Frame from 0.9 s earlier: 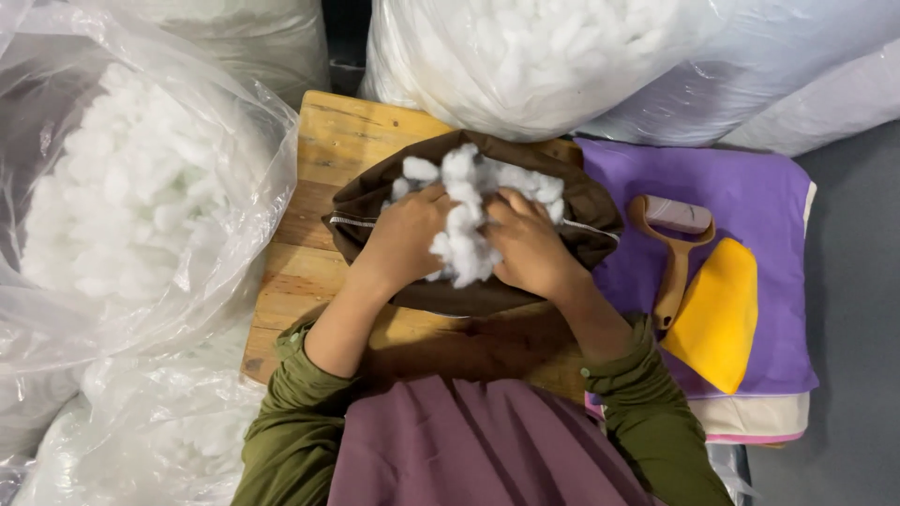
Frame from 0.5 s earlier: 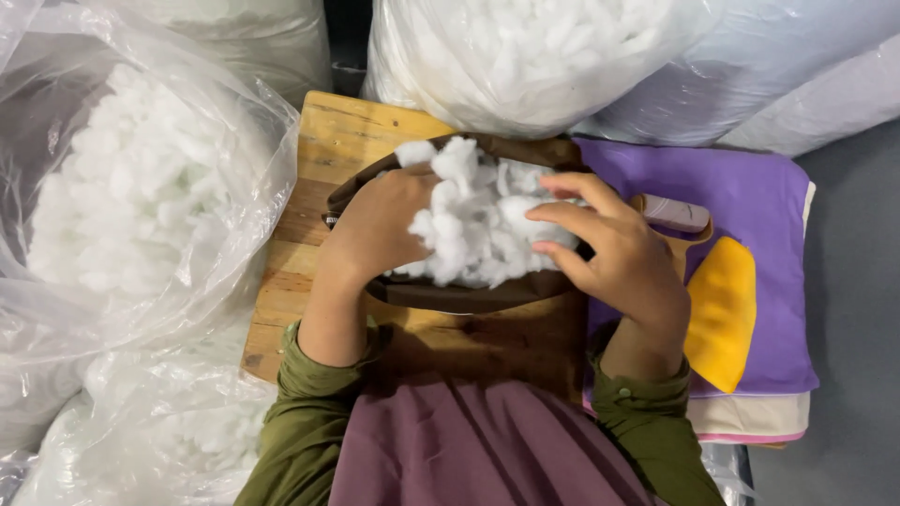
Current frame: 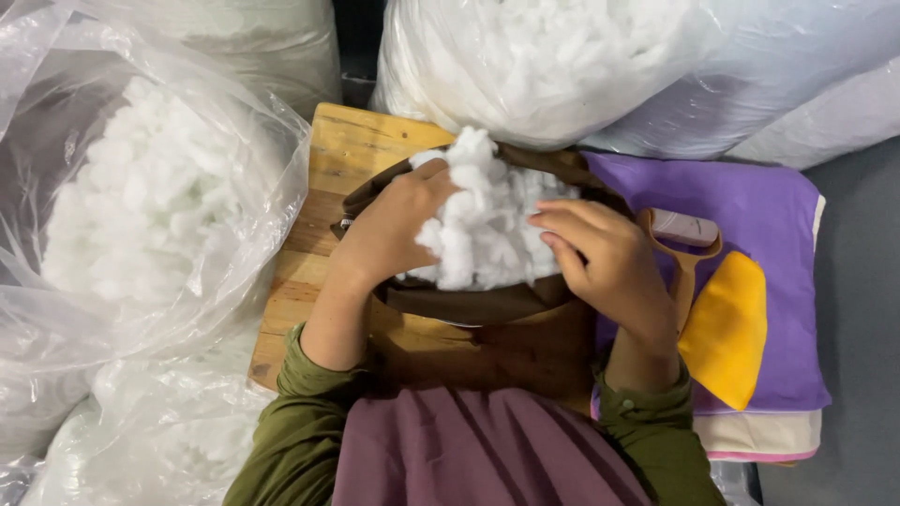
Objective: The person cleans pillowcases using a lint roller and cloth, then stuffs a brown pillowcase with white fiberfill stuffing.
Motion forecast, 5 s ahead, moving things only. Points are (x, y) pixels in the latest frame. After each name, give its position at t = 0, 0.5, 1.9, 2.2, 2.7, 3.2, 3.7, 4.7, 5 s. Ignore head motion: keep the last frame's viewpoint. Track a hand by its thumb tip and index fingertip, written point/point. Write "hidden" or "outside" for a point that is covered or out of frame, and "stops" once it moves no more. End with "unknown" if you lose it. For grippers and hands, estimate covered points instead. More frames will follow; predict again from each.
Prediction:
left hand: (437, 250)/(468, 182) (434, 238)/(468, 197) (503, 244)/(507, 188) (480, 238)/(494, 201) (424, 205)/(417, 168) (423, 232)/(445, 153) (434, 201)/(468, 172) (466, 220)/(470, 173) (501, 230)/(515, 177)
right hand: (532, 242)/(522, 224) (540, 232)/(536, 229) (478, 243)/(504, 203) (487, 223)/(502, 231) (554, 226)/(559, 202) (506, 222)/(508, 171) (520, 230)/(509, 218) (481, 226)/(482, 183) (522, 232)/(523, 214)

